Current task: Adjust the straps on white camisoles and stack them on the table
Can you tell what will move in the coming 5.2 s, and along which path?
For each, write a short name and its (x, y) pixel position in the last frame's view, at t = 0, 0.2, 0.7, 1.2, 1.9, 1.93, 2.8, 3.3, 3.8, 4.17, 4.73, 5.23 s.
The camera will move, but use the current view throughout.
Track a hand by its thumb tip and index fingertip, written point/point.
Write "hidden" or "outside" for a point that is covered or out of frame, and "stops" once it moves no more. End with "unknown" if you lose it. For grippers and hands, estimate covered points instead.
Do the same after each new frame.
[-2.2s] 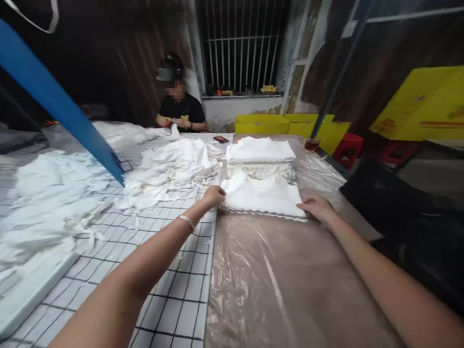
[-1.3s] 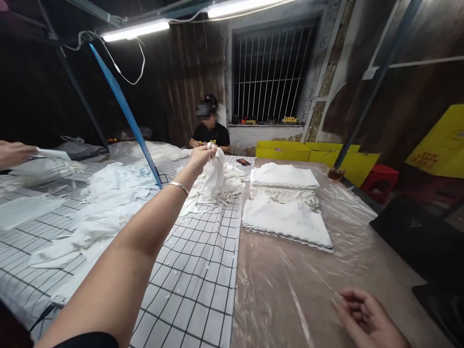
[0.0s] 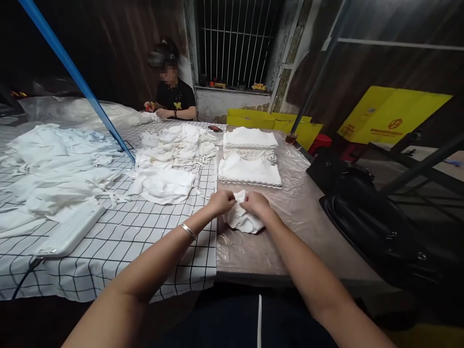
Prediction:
white scalloped camisole: (243, 216) (250, 209) (257, 221) (279, 205) (274, 199) (272, 202) (262, 213) (265, 218) (263, 206) (281, 129) (265, 234) (266, 247)
left hand: (231, 201)/(232, 203) (234, 201)/(233, 204) (255, 213)/(250, 212) (274, 206)/(266, 199) (231, 178)/(235, 177) (229, 183)/(232, 182) (248, 196)/(242, 194) (233, 211)/(236, 209) (233, 189)/(232, 188) (244, 99)/(238, 96) (223, 252)/(231, 257) (235, 200)/(226, 207)
right hand: (237, 200)/(247, 201) (263, 189)/(267, 194) (275, 226)/(276, 212) (307, 170)/(311, 172) (322, 188)/(332, 188) (321, 197)/(329, 197) (285, 213)/(287, 210) (287, 239)/(291, 236) (308, 219)/(307, 221) (342, 123)/(340, 126) (318, 258)/(312, 258) (269, 251)/(261, 240)

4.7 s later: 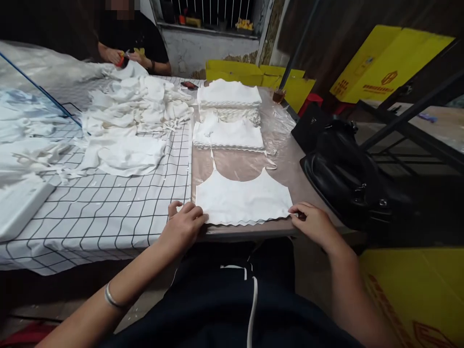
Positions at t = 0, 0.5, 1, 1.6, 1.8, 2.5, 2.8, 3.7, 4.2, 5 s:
white scalloped camisole: (243, 200) (243, 211) (241, 213) (247, 209) (248, 208) (243, 215) (245, 214) (239, 211) (244, 210) (245, 214)
left hand: (200, 221)/(210, 223) (211, 169)/(203, 177) (222, 196)/(218, 193) (235, 223)/(231, 199) (235, 222)/(230, 199) (228, 186)/(238, 192) (222, 172)/(231, 176) (220, 169)/(217, 177) (229, 197)/(226, 194) (231, 196)/(227, 200)
right hand: (292, 216)/(287, 217) (245, 215)/(237, 206) (223, 175)/(228, 179) (214, 130)/(212, 129) (217, 109)/(213, 112) (226, 199)/(227, 202) (224, 199)/(223, 208) (237, 170)/(239, 170) (238, 158)/(246, 161) (234, 193)/(237, 195)

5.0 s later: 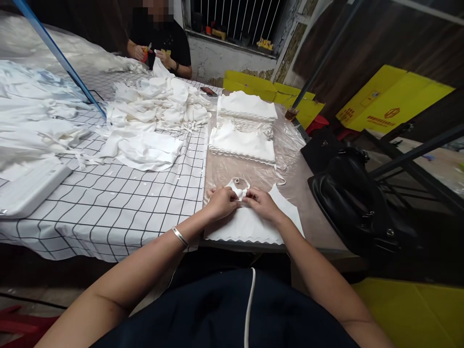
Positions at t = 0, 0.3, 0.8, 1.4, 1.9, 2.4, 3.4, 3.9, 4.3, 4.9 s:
white scalloped camisole: (252, 221) (252, 222) (253, 222) (252, 222) (252, 222) (252, 223) (250, 217) (246, 216) (244, 216) (240, 215)
left hand: (241, 202)/(236, 205) (241, 203)/(235, 207) (240, 204)/(236, 206) (241, 203)/(235, 207) (241, 203)/(235, 207) (240, 204)/(235, 207) (241, 259)/(246, 228) (236, 252)/(237, 219) (234, 249)/(231, 214) unknown
right hand: (244, 199)/(248, 201) (241, 199)/(245, 201) (244, 199)/(248, 201) (242, 200)/(246, 202) (242, 200)/(247, 202) (241, 199)/(247, 203) (233, 154)/(235, 148) (227, 154)/(232, 152) (272, 199)/(271, 191) (268, 190)/(278, 194)

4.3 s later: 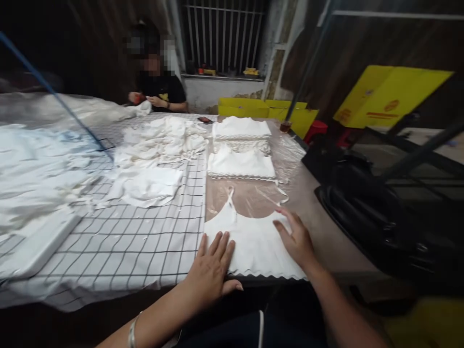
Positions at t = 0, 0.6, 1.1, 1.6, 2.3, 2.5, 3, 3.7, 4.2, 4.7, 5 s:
white scalloped camisole: (254, 245) (252, 241) (253, 241) (254, 235) (267, 252) (266, 249) (273, 249) (259, 246) stops
right hand: (280, 222)/(278, 212) (276, 211)/(288, 213) (291, 163)/(288, 164) (327, 236)/(308, 227) (309, 251)/(298, 261) (327, 268)/(316, 279) (320, 257)/(311, 265) (300, 206)/(302, 204) (288, 226)/(291, 218) (284, 231)/(285, 226) (285, 231)/(287, 225)

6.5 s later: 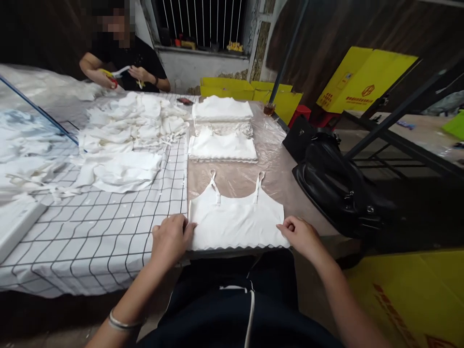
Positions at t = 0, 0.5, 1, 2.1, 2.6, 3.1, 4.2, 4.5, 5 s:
white scalloped camisole: (236, 221) (232, 139) (221, 139) (212, 140) stops
white scalloped camisole: (118, 171) (118, 171) (118, 171) (131, 175) (140, 136) (227, 179) (268, 166) (310, 166) (321, 128)
left hand: (192, 225)/(184, 234) (177, 139)/(174, 128) (196, 149)/(193, 145) (125, 176)/(123, 173) (116, 114)/(115, 117) (201, 176)/(201, 175) (254, 170)/(258, 163) (318, 69)/(313, 120) (233, 144)/(228, 137)
right hand: (278, 228)/(289, 234) (281, 130)/(289, 129) (250, 149)/(257, 145) (252, 198)/(256, 192) (237, 181)/(243, 175) (241, 173)/(243, 170) (291, 110)/(298, 109) (359, 49)/(362, 23) outside/(399, 35)

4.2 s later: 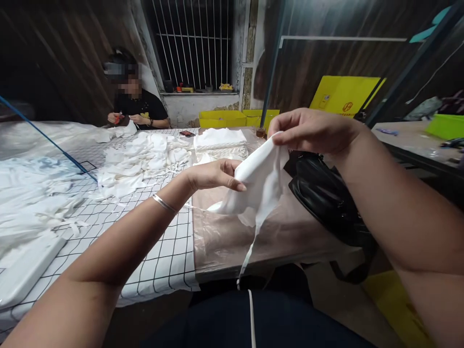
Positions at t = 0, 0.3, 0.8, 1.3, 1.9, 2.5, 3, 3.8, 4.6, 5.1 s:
white scalloped camisole: (257, 184) (286, 182) (292, 152) (287, 113) (323, 136) (269, 152) (242, 181) (246, 237) (249, 234) (236, 238)
left hand: (246, 188)/(250, 182) (278, 117)/(287, 146) (228, 169)/(224, 164) (200, 45)/(217, 51) (333, 103)/(333, 101) (221, 153)/(216, 156) (199, 200)/(208, 207) (212, 273)/(212, 269) (215, 177)/(218, 176) (225, 163)/(223, 156)
right hand: (267, 142)/(274, 140) (296, 110)/(296, 95) (366, 60)/(332, 88) (309, 70)/(311, 73) (319, 78)/(315, 89) (320, 95)/(319, 107) (294, 180)/(295, 184) (306, 249)/(303, 247) (221, 263)/(217, 238) (234, 187)/(236, 181)

